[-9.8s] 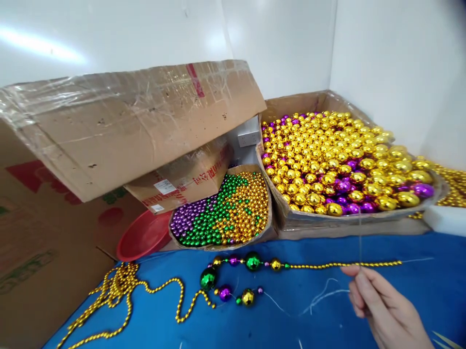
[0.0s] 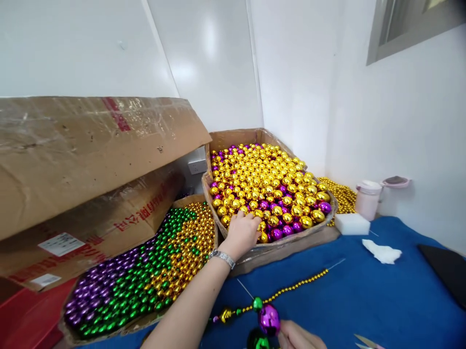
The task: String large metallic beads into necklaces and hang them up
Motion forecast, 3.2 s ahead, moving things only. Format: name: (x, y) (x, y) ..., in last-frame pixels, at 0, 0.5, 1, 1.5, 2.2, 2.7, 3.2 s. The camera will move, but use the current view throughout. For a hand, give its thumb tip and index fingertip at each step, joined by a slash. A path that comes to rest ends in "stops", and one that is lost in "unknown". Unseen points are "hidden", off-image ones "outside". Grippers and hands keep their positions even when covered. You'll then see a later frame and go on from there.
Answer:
long beading needle: hidden hidden (240, 293) (236, 292) (227, 326) (217, 342) (216, 341)
large gold bead: hidden (223, 268) (194, 287) (157, 319) (187, 328) (191, 331) (190, 329)
large purple bead: hidden hidden (263, 325) (260, 327) outside outside outside
left hand: (261, 232)/(262, 228) (218, 266)/(222, 253) (189, 283)/(196, 270) (150, 318)/(163, 296) (181, 323)/(191, 306) (185, 324)/(196, 308) (185, 323)/(195, 307)

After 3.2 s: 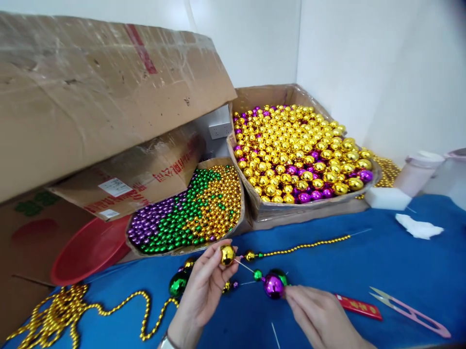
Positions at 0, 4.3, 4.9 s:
gold, green and purple bead necklace: (246, 257) (229, 281) (229, 257)
long beading needle: (246, 267) (246, 258) (291, 271)
large gold bead: (227, 255) (259, 266) (306, 282)
large purple bead: (274, 286) (288, 284) (313, 294)
left hand: (223, 250)/(229, 241) (240, 253)/(237, 246) (307, 272)/(307, 277)
right hand: (292, 301)/(287, 311) (302, 280)/(287, 268) (321, 297)/(309, 275)

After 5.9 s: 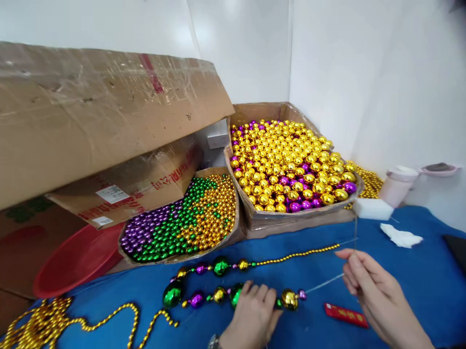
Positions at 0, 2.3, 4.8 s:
gold, green and purple bead necklace: (221, 267) (175, 280) (175, 280)
long beading needle: (355, 236) hidden (234, 281)
large green bead: hidden (190, 294) (249, 293)
small purple bead: (302, 295) (231, 300) hidden
left hand: (277, 312)/(277, 301) (176, 290)/(186, 268) (223, 271)/(224, 264)

